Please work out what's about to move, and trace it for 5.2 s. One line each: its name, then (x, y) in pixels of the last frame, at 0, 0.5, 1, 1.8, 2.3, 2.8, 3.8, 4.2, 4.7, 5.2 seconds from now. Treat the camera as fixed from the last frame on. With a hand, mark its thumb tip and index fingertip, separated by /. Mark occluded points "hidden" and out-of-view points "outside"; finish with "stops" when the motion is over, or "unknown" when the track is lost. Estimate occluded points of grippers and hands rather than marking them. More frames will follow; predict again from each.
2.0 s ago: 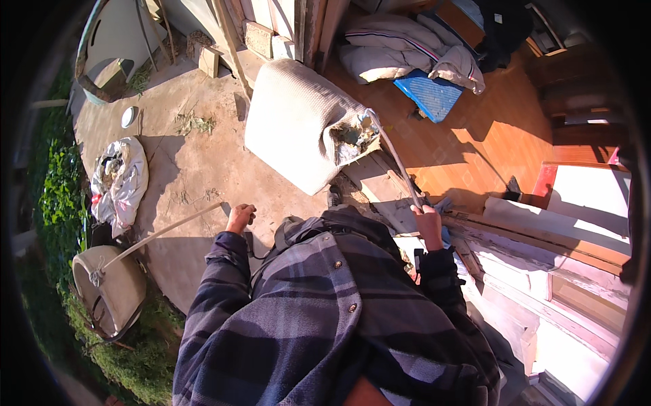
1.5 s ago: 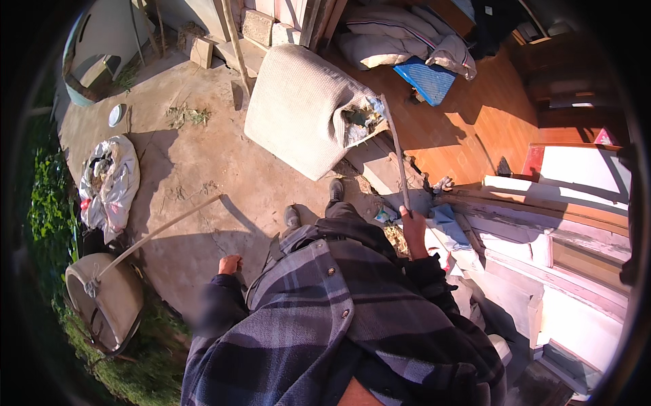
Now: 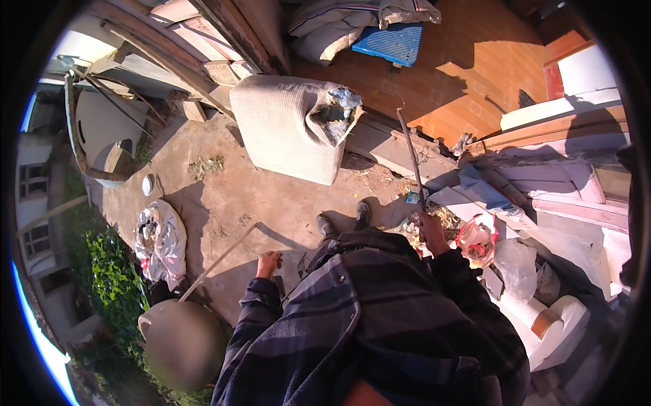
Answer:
long thin stick with a hooked tip: (414, 161) (374, 155) (390, 163) (386, 150) (389, 177) (375, 154) (377, 145) (354, 133) (377, 110) (390, 123)
left hand: (278, 253)/(281, 257) (281, 259)/(284, 264) (280, 258)/(284, 262) (278, 258)/(282, 262) (282, 258)/(286, 263) (289, 263)/(293, 267) (288, 260)/(292, 264) (284, 268)/(288, 272) (279, 258)/(283, 261) (267, 261)/(271, 265)
right hand: (419, 207)/(421, 220) (401, 195)/(407, 201) (413, 201)/(415, 216) (409, 196)/(415, 203) (415, 217)/(421, 225) (405, 184)/(412, 186) (412, 172)/(418, 177) (382, 143)/(394, 146) (414, 118)/(426, 113) (422, 122)/(432, 115)

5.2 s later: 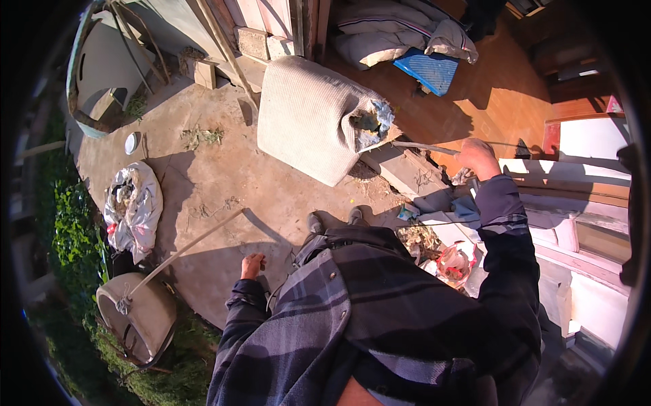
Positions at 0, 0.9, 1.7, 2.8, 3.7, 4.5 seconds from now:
long thin stick with a hooked tip: (429, 147) (413, 119) (437, 166) (408, 119) (407, 105) (460, 102)
left hand: (261, 252)/(264, 257) (257, 246)/(261, 250) (239, 216)/(242, 222) (239, 228)/(242, 233) (248, 234)/(252, 239) (244, 245)/(248, 249)
right hand: (459, 155)/(466, 151) (438, 115)/(439, 113) (473, 145)/(481, 141) (442, 126)/(435, 121) (419, 84)/(424, 94) (458, 47)/(460, 57)

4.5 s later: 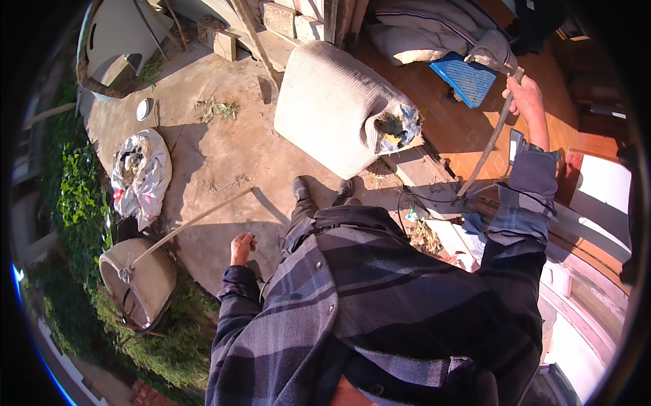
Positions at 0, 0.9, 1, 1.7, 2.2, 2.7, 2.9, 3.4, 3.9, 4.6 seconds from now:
long thin stick with a hooked tip: (494, 137) (442, 124) (441, 123) (427, 131) (463, 140) (442, 125) (433, 130) (460, 128) (465, 154) (450, 153)
left hand: (250, 233)/(254, 237) (246, 234)/(249, 239) (247, 236)/(250, 240) (249, 230)/(252, 234) (250, 231)/(254, 235) (249, 223)/(252, 228) (250, 227)/(254, 232) (251, 224)/(254, 228) (250, 221)/(254, 226) (249, 196)/(251, 202)
right hand: (508, 78)/(507, 88) (471, 106)/(466, 109) (472, 108)/(467, 111) (453, 108)/(452, 113) (499, 94)/(496, 101) (478, 105)/(473, 109) (462, 114)/(460, 117) (506, 108)/(501, 112) (507, 123)/(502, 128) (491, 162)/(485, 161)

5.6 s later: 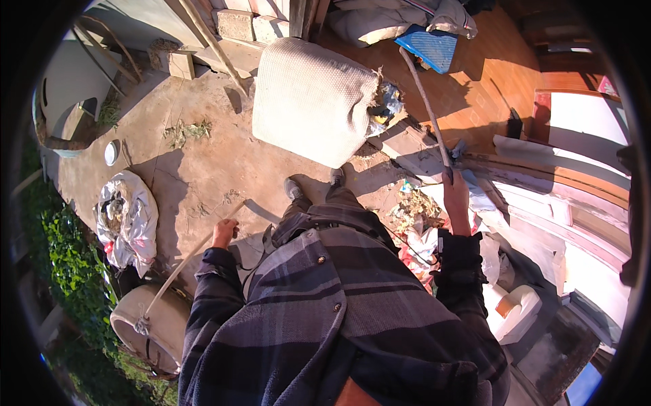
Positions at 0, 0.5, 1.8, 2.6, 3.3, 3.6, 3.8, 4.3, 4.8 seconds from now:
long thin stick with a hooked tip: (430, 113) (459, 119) (447, 141) (443, 143) (423, 162) (368, 206) (387, 186) (382, 165) (385, 172)
left hand: (234, 219)/(237, 224) (243, 218)/(245, 224) (260, 210)/(262, 216) (250, 204)/(251, 210) (203, 202)/(204, 209) (192, 203)/(194, 209) (198, 203)/(200, 209) (193, 197)/(195, 202) (208, 174)/(207, 180)
right hand: (443, 175)/(447, 177) (468, 187)/(470, 194) (450, 199)/(447, 210) (426, 207)/(420, 214) (385, 219)/(378, 225) (364, 234)/(358, 247) (376, 227)/(372, 236) (377, 196)/(370, 205) (379, 208)/(372, 216)

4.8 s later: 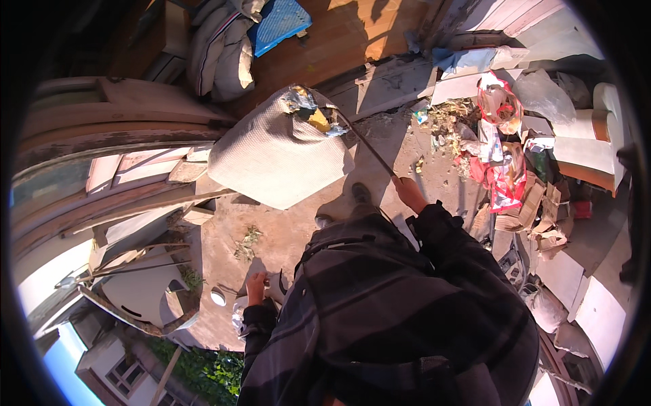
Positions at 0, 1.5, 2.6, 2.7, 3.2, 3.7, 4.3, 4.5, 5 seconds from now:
long thin stick with a hooked tip: (366, 144) (375, 172) (379, 138) (399, 141) (392, 124) (407, 166) (409, 207) (410, 172) (413, 173)
left hand: (262, 272)/(267, 275) (266, 286)/(271, 288) (277, 281)/(282, 283) (280, 281)/(284, 283) (285, 278)/(289, 280) (282, 278)/(286, 281) (272, 285)/(276, 287) (281, 287)/(286, 291) (268, 275)/(272, 277)
right hand: (392, 176)/(398, 186) (399, 193)/(405, 206) (433, 185)/(439, 195) (439, 182)/(446, 191) (433, 179)/(436, 189) (427, 203)/(433, 212) (424, 228)/(427, 238) (425, 208)/(430, 220) (423, 194)/(426, 205)

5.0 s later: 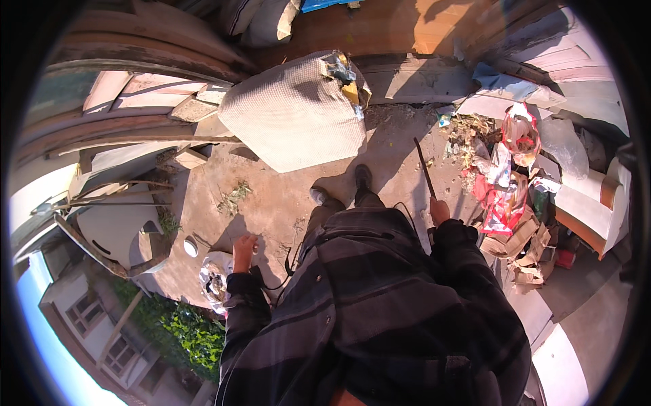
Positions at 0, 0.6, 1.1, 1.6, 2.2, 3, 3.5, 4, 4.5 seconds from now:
long thin stick with a hooked tip: (425, 171) (405, 169) (395, 145) (407, 118) (416, 116) (401, 102) (419, 115) (416, 108) (418, 101)
left hand: (254, 236)/(256, 239) (255, 238)/(258, 241) (272, 234)/(276, 238) (288, 222)/(292, 228) (340, 118)/(336, 120) (346, 122)/(344, 123) (348, 116)/(346, 117) (345, 119)/(341, 120) (350, 113)/(347, 114)
right hand: (430, 194)/(429, 206) (418, 200)/(422, 210) (423, 180)/(432, 186) (448, 142)/(456, 148) (462, 136)/(468, 148) (443, 122)/(449, 133) (473, 137)/(480, 147) (451, 123)/(457, 135) (462, 117)/(469, 123)

